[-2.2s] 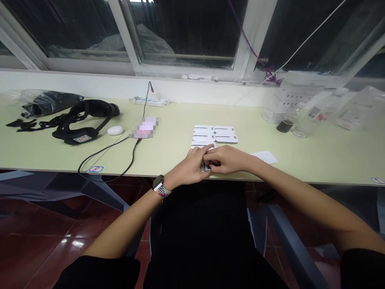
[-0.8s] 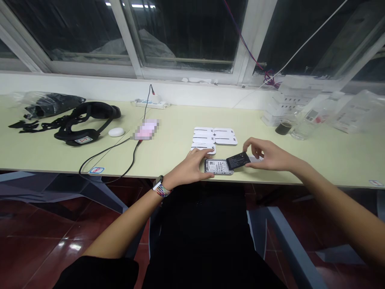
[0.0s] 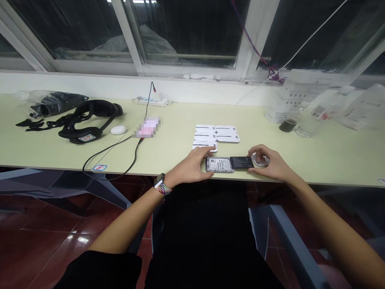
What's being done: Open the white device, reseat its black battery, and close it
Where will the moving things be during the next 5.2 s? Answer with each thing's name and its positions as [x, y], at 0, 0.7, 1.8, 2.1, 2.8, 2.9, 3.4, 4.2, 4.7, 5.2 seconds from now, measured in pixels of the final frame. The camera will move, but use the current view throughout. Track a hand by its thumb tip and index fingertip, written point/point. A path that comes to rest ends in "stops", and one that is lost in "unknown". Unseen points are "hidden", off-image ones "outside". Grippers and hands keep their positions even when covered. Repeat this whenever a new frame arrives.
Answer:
black battery: [241, 162] [242, 162] [231, 157] [220, 162] stops
white back cover: [262, 160] [262, 160] [262, 160] [262, 160] [262, 160] [262, 160] [262, 160] [262, 160] [264, 159] [230, 159]
left hand: [212, 173]/[218, 150] [212, 172]/[218, 150] [212, 173]/[217, 150] [214, 173]/[218, 147] [214, 173]/[215, 148] [214, 173]/[215, 149] [214, 172]/[216, 150] [214, 172]/[217, 164] [214, 171]/[216, 157] [214, 172]/[216, 151]
right hand: [248, 167]/[250, 156] [248, 168]/[249, 157] [230, 160]/[228, 141] [214, 167]/[210, 149] [220, 168]/[217, 163] [219, 168]/[218, 163] [224, 161]/[219, 165] [228, 174]/[225, 159] [274, 167]/[261, 160] [236, 150]/[236, 158]

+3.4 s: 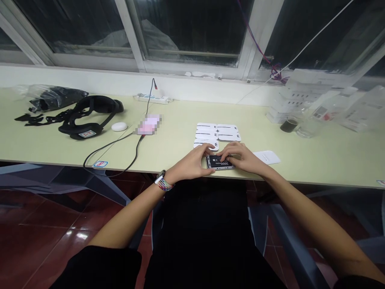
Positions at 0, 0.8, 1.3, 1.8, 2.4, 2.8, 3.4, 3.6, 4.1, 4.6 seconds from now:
white back cover: [266, 157] [266, 157] [266, 158] [233, 157] [223, 161] stops
left hand: [215, 170]/[217, 148] [215, 170]/[218, 162] [214, 169]/[217, 155] [215, 170]/[217, 149] [214, 169]/[215, 160] [213, 167]/[216, 160] [213, 163]/[217, 159] [213, 163]/[219, 158] [213, 169]/[216, 158] [215, 157]/[213, 163]
right hand: [225, 160]/[220, 164] [228, 172]/[225, 157] [274, 166]/[262, 159] [237, 149]/[237, 157] [230, 151]/[228, 154] [234, 163]/[230, 159] [233, 166]/[231, 161] [233, 165]/[230, 156] [230, 168]/[233, 164] [228, 162]/[235, 166]

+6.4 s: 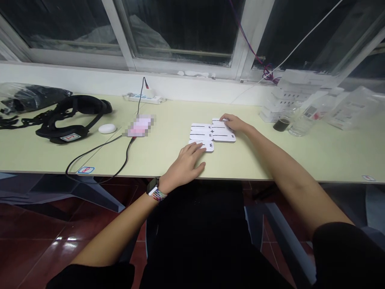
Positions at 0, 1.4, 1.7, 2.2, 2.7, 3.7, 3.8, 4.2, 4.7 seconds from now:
white pocket device: [201, 145] [201, 145] [201, 145] [201, 145] [202, 145] [198, 159] stops
white pocket device: [224, 137] [225, 144] stops
left hand: [204, 162]/[208, 150] [203, 162]/[208, 150] [204, 162]/[209, 150] [204, 162]/[208, 149] [195, 155]/[198, 142] [194, 151]/[195, 152] [195, 154]/[199, 151] [200, 168]/[205, 146] [197, 169]/[203, 151]
right hand: [226, 125]/[220, 121] [220, 129]/[215, 126] [220, 131]/[215, 129] [220, 132]/[216, 132] [212, 143]/[206, 138] [206, 167]/[198, 155] [206, 167]/[199, 156] [213, 167]/[204, 165] [210, 162]/[208, 166]

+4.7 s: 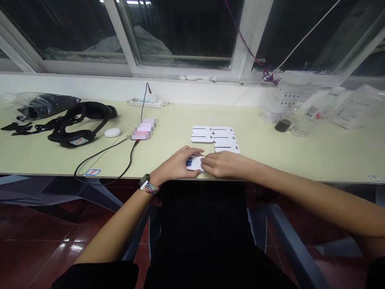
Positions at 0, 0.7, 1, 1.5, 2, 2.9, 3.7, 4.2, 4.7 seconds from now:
black battery: hidden hidden hidden [198, 161] [198, 161] [198, 163] [207, 156] [221, 157] [222, 160]
white back cover: [199, 163] [199, 163] [199, 162] [220, 143] [226, 144] stops
left hand: [199, 171]/[204, 153] [200, 172]/[204, 149] [200, 172]/[203, 150] [203, 172]/[203, 146] [192, 170]/[198, 146] [190, 168]/[193, 142] stops
right hand: [211, 164]/[209, 168] [210, 171]/[205, 166] [210, 166]/[207, 165] [232, 142]/[226, 139] [236, 145]/[232, 139] [192, 161]/[195, 162] [205, 158]/[208, 152] [227, 160]/[231, 148] [228, 165]/[231, 154]

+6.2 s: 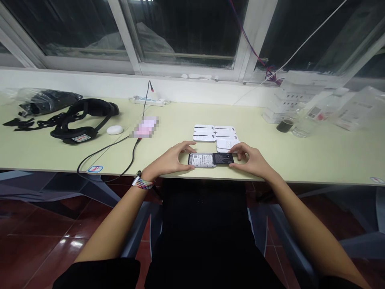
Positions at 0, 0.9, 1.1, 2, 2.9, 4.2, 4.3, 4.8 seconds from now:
black battery: [223, 158] [215, 154] [206, 154] [202, 159] [200, 160] hidden hidden hidden
white back cover: [228, 144] [228, 144] [228, 144] [228, 144] [209, 155] [202, 157] stops
left hand: [194, 167]/[197, 144] [194, 167]/[196, 144] [194, 168]/[197, 144] [195, 167]/[197, 144] [196, 167]/[200, 143] [193, 165]/[197, 153] [192, 165]/[197, 154] [193, 161]/[196, 156]
right hand: [230, 165]/[232, 154] [216, 156]/[218, 138] [201, 158]/[201, 139] [209, 162]/[197, 162] [217, 147]/[213, 150] [210, 166]/[205, 160] [209, 166]/[205, 160] [210, 162]/[204, 159]

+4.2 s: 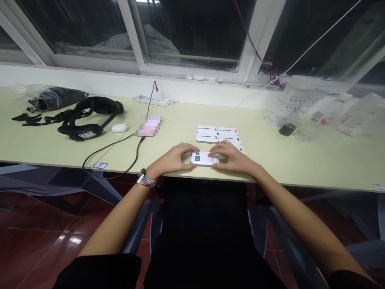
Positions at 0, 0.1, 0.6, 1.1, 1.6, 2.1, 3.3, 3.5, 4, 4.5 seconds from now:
white pocket device: [205, 158] [204, 158] [205, 159] [205, 159] [205, 155] [202, 156] [207, 123] [206, 123] [206, 128] [207, 128]
white pocket device: [207, 137] [207, 137] [207, 137] [207, 137] [207, 137] [207, 137] [207, 137] [207, 137] [207, 145] [208, 146]
left hand: [195, 165]/[200, 153] [195, 165]/[199, 154] [195, 161]/[199, 156] [196, 161]/[199, 156] [198, 152]/[197, 152] [196, 161]/[194, 158] [211, 119]/[213, 119] [216, 128]/[215, 120] [212, 135]/[214, 129] [212, 136]/[214, 131]
right hand: [212, 166]/[208, 160] [211, 166]/[207, 160] [213, 162]/[207, 159] [213, 163]/[208, 160] [212, 154]/[216, 156] [213, 159]/[206, 156] [227, 146]/[224, 138] [222, 138]/[222, 131] [220, 136]/[220, 132] [221, 136]/[220, 132]

